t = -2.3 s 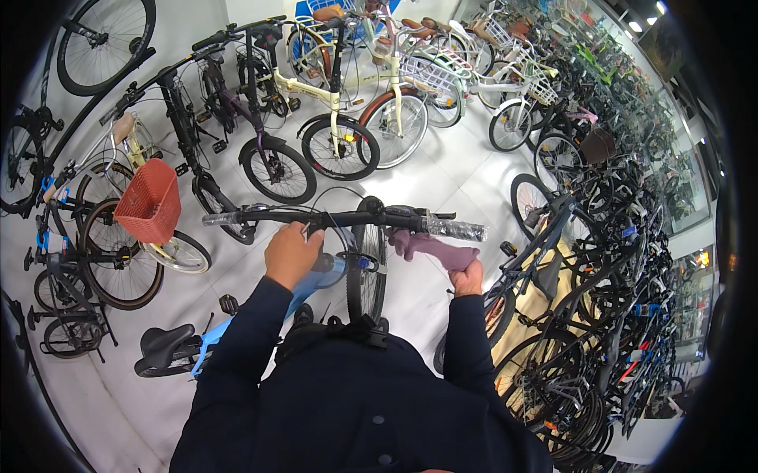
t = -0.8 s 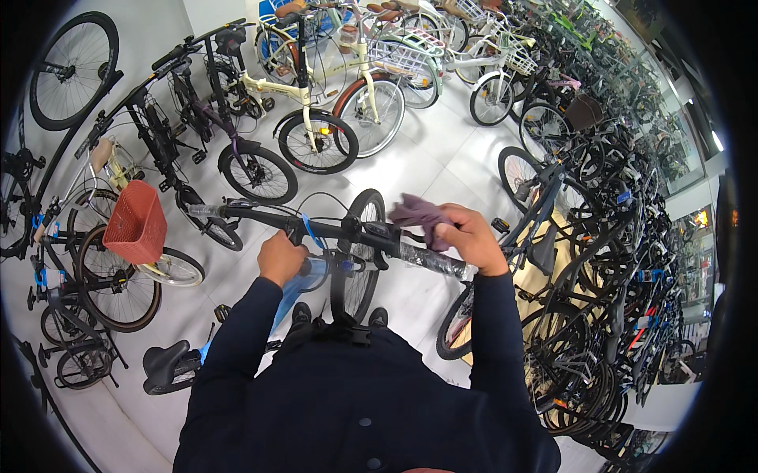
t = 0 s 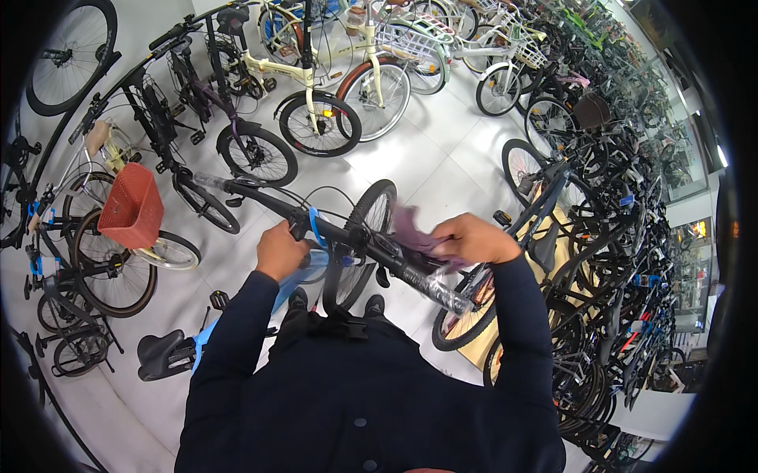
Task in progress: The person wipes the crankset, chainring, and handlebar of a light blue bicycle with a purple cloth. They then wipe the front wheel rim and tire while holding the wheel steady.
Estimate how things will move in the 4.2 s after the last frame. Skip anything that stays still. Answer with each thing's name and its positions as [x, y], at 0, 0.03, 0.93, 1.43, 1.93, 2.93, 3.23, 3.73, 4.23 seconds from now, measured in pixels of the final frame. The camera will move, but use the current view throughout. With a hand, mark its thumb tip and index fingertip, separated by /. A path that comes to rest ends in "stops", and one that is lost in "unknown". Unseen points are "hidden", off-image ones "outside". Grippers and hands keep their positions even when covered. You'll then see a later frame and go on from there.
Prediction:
light blue bicycle: [317, 260] [318, 261] [317, 258] [316, 259] [314, 257] [313, 259] [309, 260] [305, 264] [304, 272]
purple cloth: [417, 236] [437, 241] [414, 236] [393, 242] [430, 254] [457, 254] [402, 244] [398, 228] [414, 266]
right hand: [438, 252]/[432, 245] [448, 244]/[443, 237] [416, 247]/[410, 241] [392, 249]/[391, 243] [432, 250]/[438, 256] [474, 250]/[471, 246] [406, 236]/[397, 229] [402, 247]/[397, 233] [406, 276]/[402, 271]

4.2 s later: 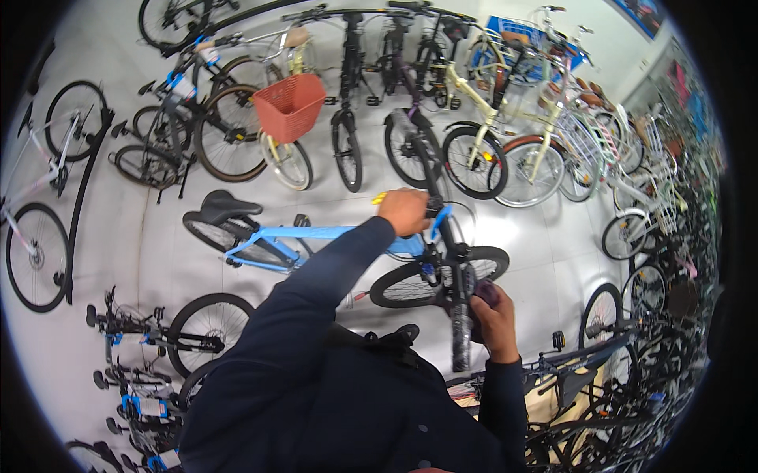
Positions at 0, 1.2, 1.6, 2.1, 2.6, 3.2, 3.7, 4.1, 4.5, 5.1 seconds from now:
light blue bicycle: [397, 244] [357, 259] [371, 262] [352, 281] [340, 294] [294, 280] [278, 257] [293, 250] [295, 259] [303, 251]
purple cloth: [484, 296] [401, 350] [423, 373] [394, 407] [432, 317] [376, 292] [408, 337] [435, 363] [444, 367] [453, 376]
yellow-handled tool: [379, 199] hidden hidden hidden hidden hidden hidden hidden hidden [226, 278]
left hand: [427, 220]/[419, 204] [372, 361]/[365, 359] [324, 350]/[321, 351] [277, 358]/[269, 355] [271, 380]/[264, 375] [242, 369]/[239, 364] [223, 335]/[221, 328] [229, 315]/[227, 307] [234, 299]/[227, 281] [290, 255]/[276, 248]
right hand: [473, 299]/[473, 294] [407, 336]/[406, 334] [429, 367]/[427, 370] [410, 397]/[407, 395] [444, 305]/[441, 295] [382, 261]/[375, 270] [418, 314]/[412, 317] [445, 342]/[440, 347] [447, 348]/[444, 356] [465, 359]/[459, 364]

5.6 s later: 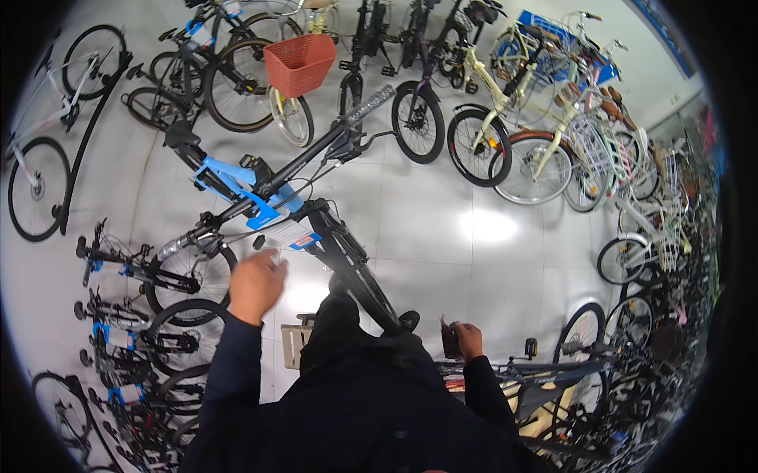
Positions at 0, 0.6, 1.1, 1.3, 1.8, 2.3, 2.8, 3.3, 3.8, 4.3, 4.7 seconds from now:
light blue bicycle: [267, 195] [285, 184] [279, 188] [280, 189] [241, 178] [201, 195] [225, 167] [215, 149] [206, 120] [194, 117] [191, 125]
purple cloth: [450, 339] [393, 137] [392, 133] [390, 127] [351, 96] [282, 126] [299, 91] [291, 62] [281, 37] [277, 20] [272, 31]
small beige slatted stool: [298, 339] [298, 339] [298, 339] [298, 339] [298, 339] [298, 339] [298, 339] [298, 339] [317, 363] [365, 339] [399, 279]
yellow-handled tool: hidden hidden hidden hidden hidden [289, 322] [313, 322] [332, 321] [347, 321] [408, 311] [396, 301]
left hand: [283, 263]/[275, 255] [368, 288]/[352, 289] [382, 274]/[367, 283] [387, 272]/[376, 276] [343, 244]/[344, 257] [285, 278]/[279, 287] [355, 343]/[362, 349] [369, 333]/[379, 334] [342, 349]/[345, 340] [395, 335]/[398, 335] [420, 282]/[423, 286]
right hand: [456, 321]/[454, 327] [400, 142]/[410, 130] [381, 110]/[373, 106] [378, 104]/[371, 101] [324, 85]/[318, 76] [269, 119]/[262, 108] [275, 90]/[269, 80] [261, 74]/[261, 67] [258, 43]/[255, 47] [242, 31]/[246, 29] [237, 42]/[243, 41]

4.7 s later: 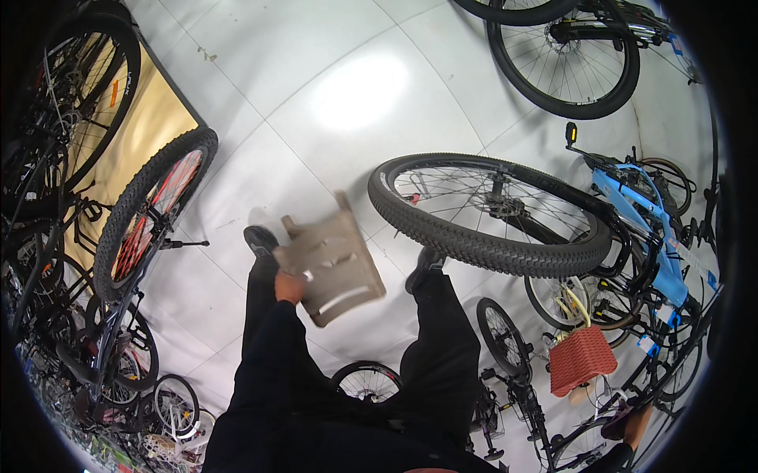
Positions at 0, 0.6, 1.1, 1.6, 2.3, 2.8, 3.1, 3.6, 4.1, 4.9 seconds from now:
light blue bicycle: [657, 251] [663, 259] [644, 307] [644, 261] [645, 263] [651, 272] [652, 269] [656, 270] stops
purple cloth: [616, 423] [611, 427] [635, 385] [613, 426] [577, 225] [588, 241] [581, 227] [588, 273] [604, 267] [623, 245]
small beige slatted stool: [330, 265] [383, 294] stops
yellow-handled tool: [308, 244] [365, 266] [334, 205] hidden hidden hidden hidden hidden hidden hidden
left hand: [304, 273]/[295, 267] [402, 295]/[402, 279] [405, 208]/[404, 176] [404, 191]/[385, 142] [396, 166]/[377, 123] [398, 179]/[381, 138] stops
right hand: [643, 401]/[638, 400] [639, 416]/[648, 409] [655, 387]/[666, 377] [619, 447]/[630, 445] [546, 239]/[557, 234] [619, 231]/[627, 229] [611, 216]/[625, 214] [602, 282]/[613, 290] [632, 261]/[642, 275] [658, 223]/[658, 221]

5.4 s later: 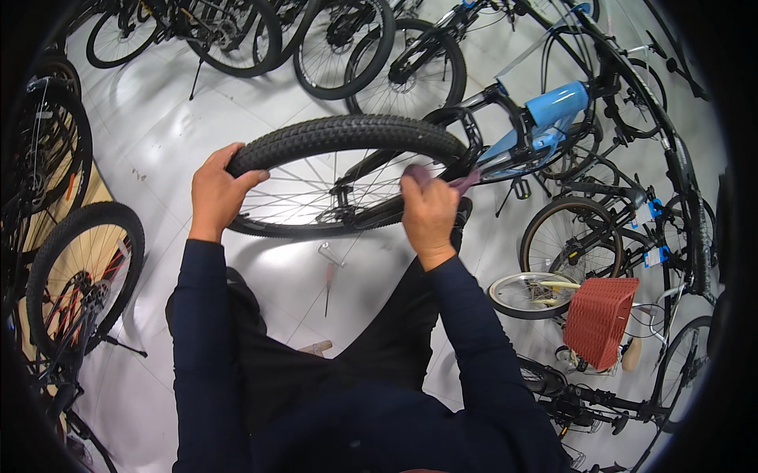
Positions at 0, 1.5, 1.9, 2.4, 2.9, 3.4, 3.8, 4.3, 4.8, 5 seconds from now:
purple cloth: [436, 180] [336, 262] [344, 200] [333, 207] [334, 202] [335, 208] [333, 207] [334, 207] [356, 189] [347, 203]
left hand: [261, 173]/[242, 149] [272, 178]/[248, 151] [278, 177]/[254, 154] [278, 187]/[254, 159] [280, 185]/[257, 159] stops
right hand: [411, 188]/[407, 176] [345, 241]/[346, 233] [357, 208]/[365, 185] [350, 220]/[344, 201] [349, 208]/[345, 205] [358, 211]/[361, 204] [354, 206]/[343, 198] [354, 208]/[334, 199] [383, 201]/[372, 175] [366, 205]/[360, 189]

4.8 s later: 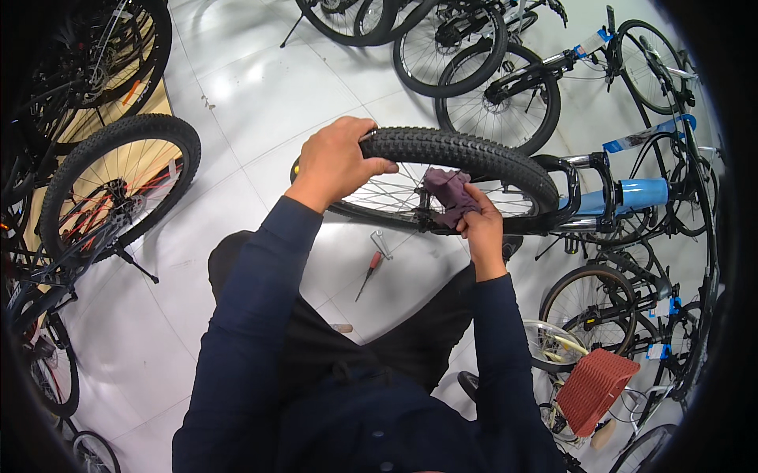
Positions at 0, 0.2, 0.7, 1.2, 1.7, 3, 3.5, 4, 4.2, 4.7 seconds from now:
light blue bicycle: [621, 195] [621, 197] [622, 197] [622, 197] [621, 195] [630, 215] [636, 214] [629, 204] [625, 198] [624, 198]
purple cloth: [449, 195] [433, 204] [422, 207] [422, 207] [418, 213] [431, 224] [431, 224] [440, 217] [444, 210] [441, 210]
yellow-handled tool: [296, 170] [298, 169] [297, 170] [295, 171] hidden [390, 273] [467, 247] [455, 224] hidden hidden
left hand: [390, 169]/[371, 131] [391, 169]/[373, 130] [390, 171]/[373, 133] [388, 171]/[372, 133] [340, 183]/[333, 146] [394, 201]/[401, 212] [330, 214]/[313, 198] [386, 199]/[387, 170] [426, 183]/[427, 152] [396, 200]/[370, 162]
right hand: [464, 215]/[461, 186] [445, 212]/[443, 194] [418, 228]/[419, 204] [424, 216]/[420, 202] [431, 228]/[429, 215] [377, 288]/[381, 253] [462, 249]/[457, 245] [460, 228]/[458, 227] [463, 225]/[461, 226] [453, 222]/[453, 224]

